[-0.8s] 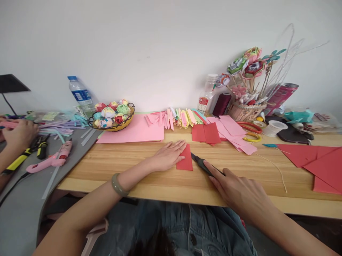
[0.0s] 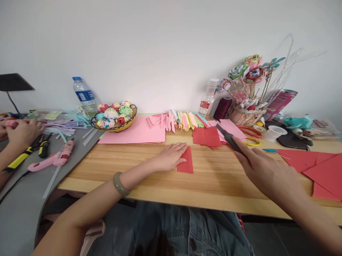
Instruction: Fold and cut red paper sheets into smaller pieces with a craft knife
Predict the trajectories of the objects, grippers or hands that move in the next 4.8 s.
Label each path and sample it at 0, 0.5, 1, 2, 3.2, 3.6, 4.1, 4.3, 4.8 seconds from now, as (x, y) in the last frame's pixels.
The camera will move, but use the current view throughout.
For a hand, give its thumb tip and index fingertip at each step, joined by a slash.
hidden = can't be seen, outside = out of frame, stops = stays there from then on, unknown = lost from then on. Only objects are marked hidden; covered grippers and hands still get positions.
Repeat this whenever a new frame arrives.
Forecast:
dark green craft knife: (230, 139) (251, 131) (245, 128) hidden (249, 138) stops
small red paper piece: (185, 161) (184, 158) (201, 139) (211, 136) stops
small red paper piece: hidden hidden hidden (233, 118) (198, 150) stops
left hand: (186, 160)/(188, 146) (187, 155)/(183, 150) (199, 132)/(202, 122) (209, 131)/(208, 130) (192, 150)/(194, 153) (189, 151)/(191, 150) (187, 151)/(188, 151) (187, 152)/(187, 152) (186, 152)/(185, 150)
right hand: (236, 154)/(235, 138) (252, 135)/(258, 129) (247, 132)/(250, 125) (241, 119)/(236, 124) (213, 154)/(206, 156) (209, 151)/(205, 150) (209, 150)/(209, 152) (209, 150)/(210, 152) (209, 147)/(212, 153)

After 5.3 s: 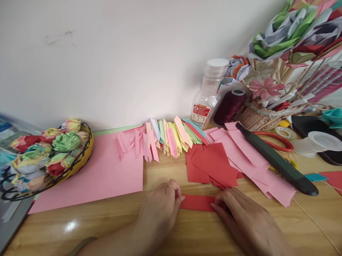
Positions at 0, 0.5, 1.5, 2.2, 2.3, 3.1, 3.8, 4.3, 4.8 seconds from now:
small red paper piece: (198, 203) (197, 202) (195, 207) (192, 208) (192, 208) (201, 200) (200, 215) (196, 212) (190, 220)
left hand: (177, 194)/(177, 200) (175, 194)/(178, 196) (172, 221)/(186, 205) (161, 219)/(182, 211) (160, 220)/(180, 211) (169, 216)/(190, 198) (173, 213)/(188, 204) (185, 221)/(197, 208) (195, 236)/(196, 201)
right hand: (219, 200)/(221, 209) (216, 202)/(218, 208) (230, 231)/(208, 214) (228, 234)/(205, 214) (230, 236)/(208, 213) (247, 232)/(221, 208) (215, 225)/(213, 213) (197, 255)/(189, 232) (199, 224)/(186, 209)

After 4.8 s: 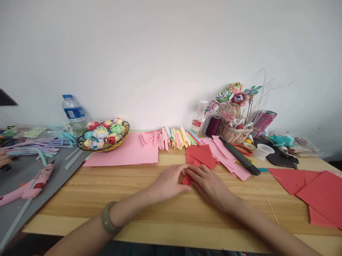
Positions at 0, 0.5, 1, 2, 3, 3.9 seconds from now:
small red paper piece: (187, 179) (189, 177) (187, 176) (186, 172) (185, 176) (190, 174)
left hand: (189, 188)/(191, 169) (186, 190)/(184, 181) (180, 181)/(185, 180) (178, 179)/(183, 180) (178, 188)/(182, 186) (175, 186)/(180, 186)
right hand: (192, 181)/(185, 174) (195, 183)/(191, 184) (187, 187)/(184, 188) (186, 180)/(188, 185) (188, 177)/(189, 184) (193, 190)/(184, 188)

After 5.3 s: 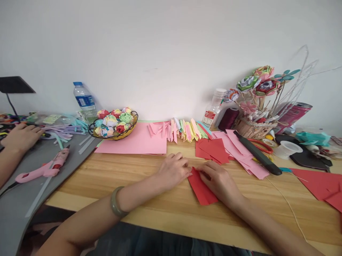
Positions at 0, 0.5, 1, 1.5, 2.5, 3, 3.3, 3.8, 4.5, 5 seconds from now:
small red paper piece: (201, 187) (201, 188) (201, 188) (200, 188) (195, 165) (193, 165) (192, 165) (192, 164) (201, 180) (200, 182)
left hand: (192, 173)/(189, 171) (193, 172)/(187, 171) (193, 171)/(186, 171) (193, 173)/(188, 173) (190, 173)/(189, 173) (187, 176)/(183, 179) (186, 176)/(182, 180) (189, 178)/(188, 177) (192, 177)/(189, 171) (192, 175)/(190, 171)
right hand: (201, 171)/(196, 171) (199, 173)/(196, 173) (197, 176)/(194, 177) (202, 175)/(193, 172) (198, 174)/(194, 176) (195, 172)/(197, 177) (196, 171)/(199, 178) (198, 172)/(193, 174) (198, 164)/(197, 163) (199, 169)/(196, 168)

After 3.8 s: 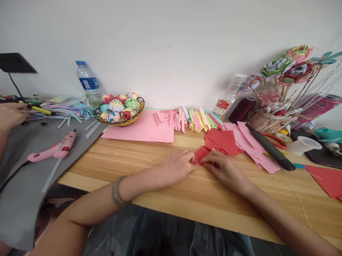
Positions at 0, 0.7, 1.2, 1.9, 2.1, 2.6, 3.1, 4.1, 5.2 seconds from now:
small red paper piece: (201, 154) (210, 170) (209, 173) (206, 173) (206, 173) (207, 174) (204, 164) (201, 157) (200, 156)
left hand: (197, 168)/(196, 167) (200, 167)/(197, 161) (201, 165)/(197, 162) (200, 163)/(200, 162) (200, 162)/(200, 161) (200, 163)/(199, 164) (198, 165)/(191, 162) (190, 161)/(192, 164) (194, 159)/(192, 164)
right hand: (207, 163)/(201, 164) (208, 155)/(205, 154) (208, 160)/(204, 159) (207, 165)/(203, 165) (208, 165)/(202, 164) (212, 167)/(203, 164) (220, 173)/(214, 168) (214, 161)/(210, 161) (208, 156)/(209, 157)

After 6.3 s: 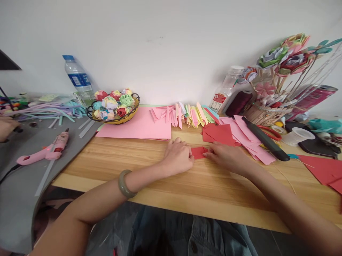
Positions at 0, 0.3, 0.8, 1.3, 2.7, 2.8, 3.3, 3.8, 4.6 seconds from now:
small red paper piece: (198, 152) (198, 152) (199, 151) (198, 152) (198, 163) (200, 163) (201, 161) (199, 158) (199, 158)
left hand: (191, 155)/(189, 159) (191, 156)/(188, 158) (194, 156)/(200, 158) (190, 162)/(194, 160) (198, 157)/(198, 155) (198, 161)/(197, 159) (189, 164)/(186, 164) (192, 161)/(191, 162) (191, 160)/(190, 163)
right hand: (206, 152)/(212, 157) (206, 153)/(213, 157) (210, 153)/(207, 157) (219, 160)/(206, 158) (212, 164)/(202, 158) (212, 164)/(202, 159) (214, 164)/(204, 157) (211, 162)/(205, 159) (210, 158)/(209, 162)

